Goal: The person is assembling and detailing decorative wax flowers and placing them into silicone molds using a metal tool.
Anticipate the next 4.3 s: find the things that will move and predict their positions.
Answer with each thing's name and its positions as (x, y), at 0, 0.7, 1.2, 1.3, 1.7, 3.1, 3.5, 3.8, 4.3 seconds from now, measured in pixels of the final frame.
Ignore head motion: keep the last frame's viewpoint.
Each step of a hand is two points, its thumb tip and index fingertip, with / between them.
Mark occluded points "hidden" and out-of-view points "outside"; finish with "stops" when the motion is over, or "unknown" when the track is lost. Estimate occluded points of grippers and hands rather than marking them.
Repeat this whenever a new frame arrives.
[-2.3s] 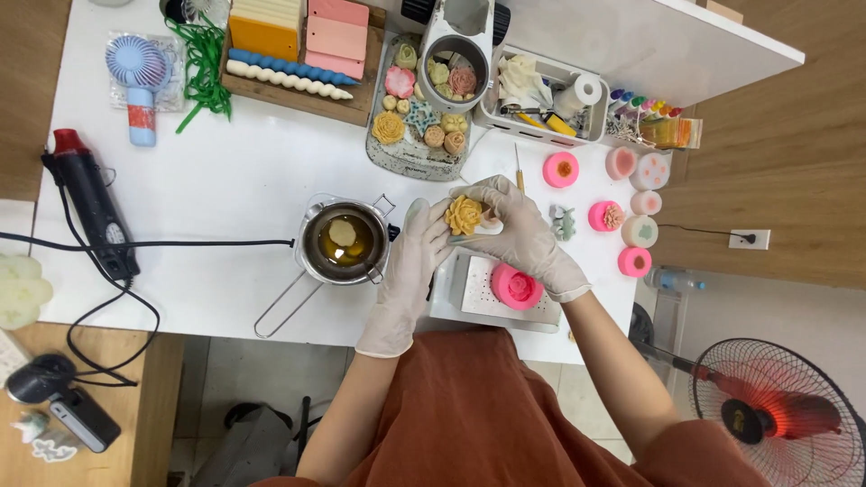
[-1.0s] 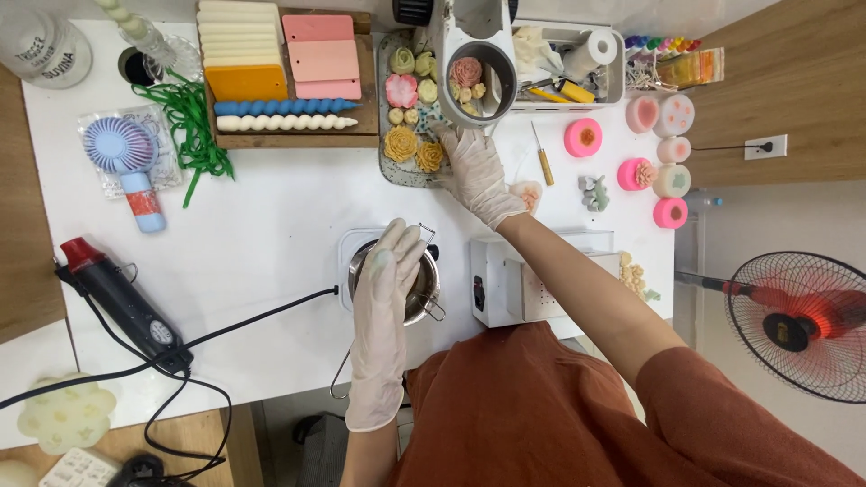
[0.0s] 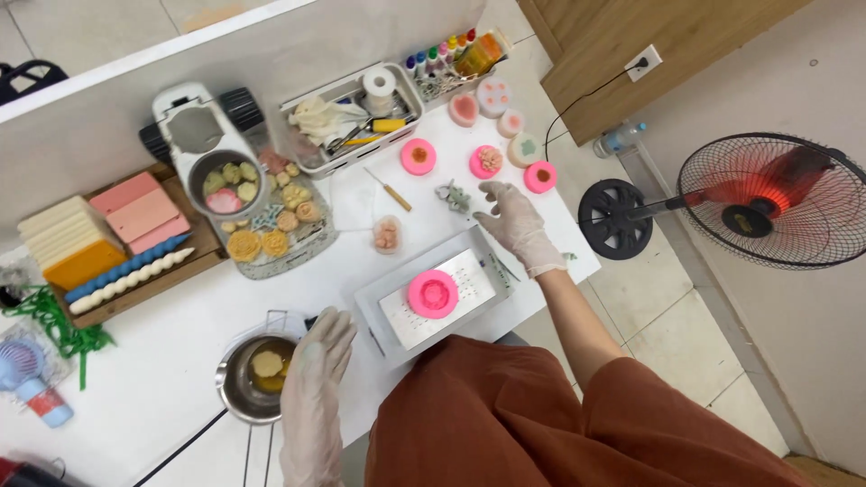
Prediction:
round pink silicone mold with amber center: (418, 157) (418, 157) (414, 159) (413, 159) (414, 158) (438, 147) (514, 168) (552, 190) (545, 207)
left hand: (315, 337)/(331, 313) (494, 244)/(478, 242) (473, 231)/(467, 228) (464, 229)/(460, 228) (444, 217)/(439, 216) (432, 169)/(411, 138) (499, 194)/(480, 159) (526, 217)/(515, 180) (526, 237)/(510, 200)
right hand: (478, 219)/(483, 188) (499, 197)/(504, 153) (411, 192)/(419, 132) (412, 191)/(417, 133) (411, 189)/(414, 132) (438, 174)/(440, 129) (507, 195)/(511, 154) (546, 214)/(553, 174) (537, 227)/(544, 194)

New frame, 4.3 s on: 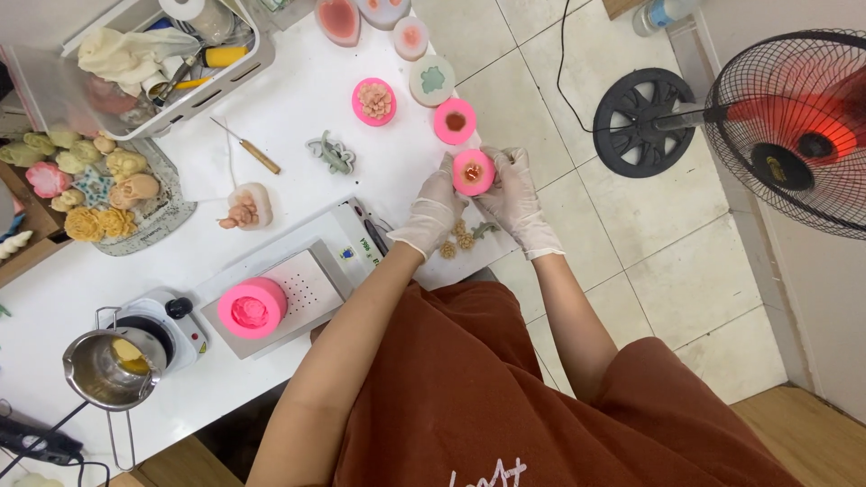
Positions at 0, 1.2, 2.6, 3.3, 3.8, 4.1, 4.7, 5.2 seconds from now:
steel wax melting pot: (112, 368) (112, 368) (112, 368) (84, 386) (134, 361) (304, 309) (431, 258) (449, 211)
small metal spoon: hidden hidden hidden (96, 391) (92, 398) (280, 363) (434, 312) (469, 244)
left hand: (460, 201)/(446, 150) (471, 242)/(440, 188) (64, 431)/(78, 409) (103, 432)/(152, 441) (165, 437)/(198, 451) (302, 387)/(320, 410) (413, 341)/(421, 363) (436, 278)/(439, 298)
right hand: (469, 192)/(481, 150) (487, 196)/(497, 134) (131, 438)/(99, 398) (106, 391)/(75, 368) (173, 417)/(101, 427) (335, 366)/(303, 370) (480, 306)/(473, 300) (525, 226)/(516, 220)

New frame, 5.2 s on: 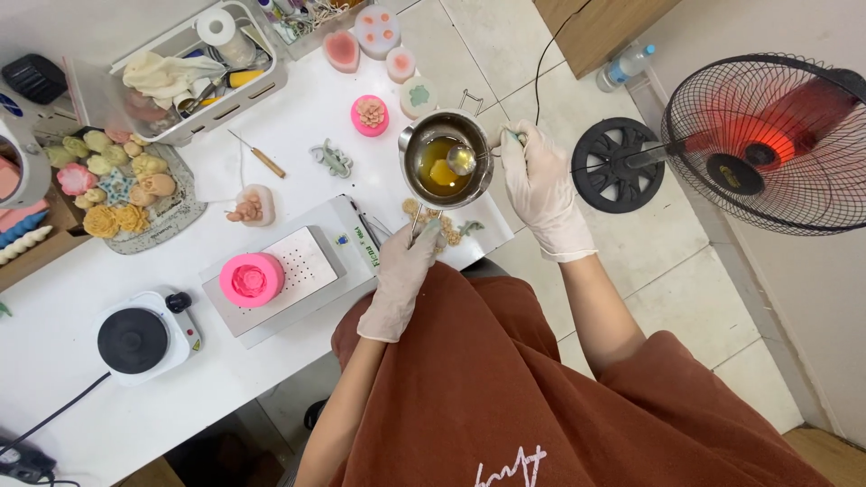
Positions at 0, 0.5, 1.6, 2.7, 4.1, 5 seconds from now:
steel wax melting pot: (447, 160) (404, 168) (395, 160) (393, 160) (391, 163) (404, 164)
small metal spoon: (463, 160) (470, 157) (463, 150) (461, 149) (461, 148) (464, 130)
left hand: (437, 224)/(441, 245) (402, 224)/(414, 248) (396, 220)/(408, 241) (395, 220)/(409, 242) (395, 220)/(408, 244) (404, 221)/(415, 244)
right hand: (506, 136)/(499, 136) (505, 137)/(499, 141) (481, 150)/(480, 137) (476, 155)/(474, 142) (474, 166)/(468, 153) (517, 107)/(505, 118)

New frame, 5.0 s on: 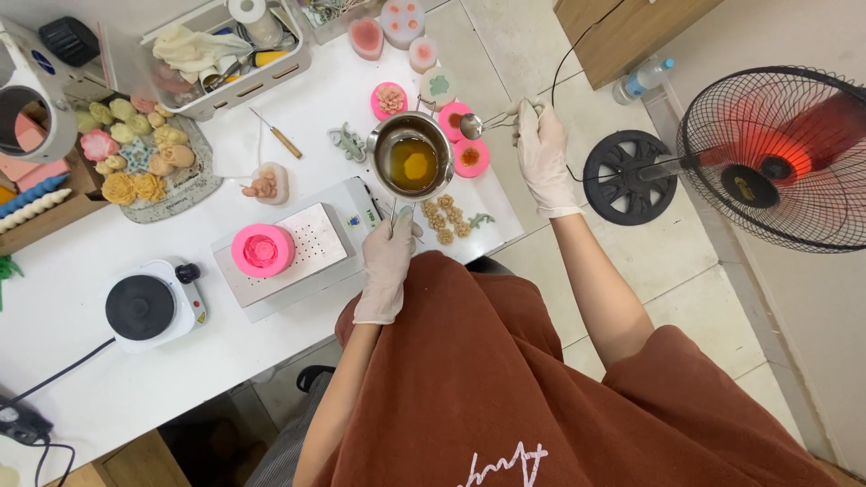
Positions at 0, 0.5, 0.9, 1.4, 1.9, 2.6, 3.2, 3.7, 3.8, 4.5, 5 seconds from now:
steel wax melting pot: (411, 156) (435, 153) (441, 150) (441, 149) (439, 150) (411, 159) stops
small metal spoon: (472, 126) (445, 138) (459, 143) (460, 145) (458, 144) (485, 140) (479, 141) (477, 143) (476, 143) (485, 149) (477, 157)
left hand: (408, 212)/(418, 236) (426, 210)/(432, 235) (431, 211)/(434, 235) (431, 211)/(435, 236) (431, 211)/(434, 234) (408, 216)/(415, 239) stops
right hand: (526, 105)/(514, 115) (473, 132)/(467, 125) (478, 146)/(471, 135) (483, 140)/(478, 129) (480, 142)/(474, 135) (510, 135)/(508, 130) (497, 151)/(494, 136) (495, 157)/(489, 138) (493, 155)/(489, 138) (497, 160)/(495, 149) (492, 170)/(490, 157)

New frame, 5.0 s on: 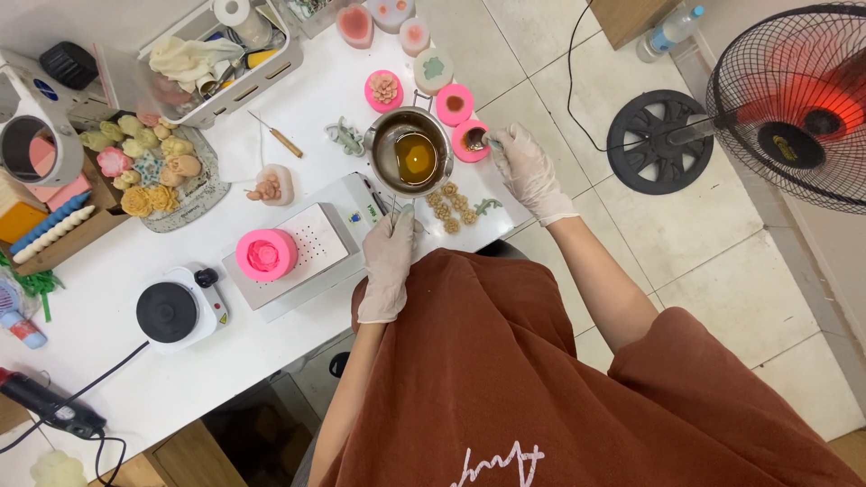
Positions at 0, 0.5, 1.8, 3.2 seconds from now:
small metal spoon: (476, 138) (486, 122) (468, 124) (471, 112)
right hand: (493, 151)/(490, 137) (500, 136)/(495, 125) (481, 140)/(476, 128) (519, 105)/(511, 109)

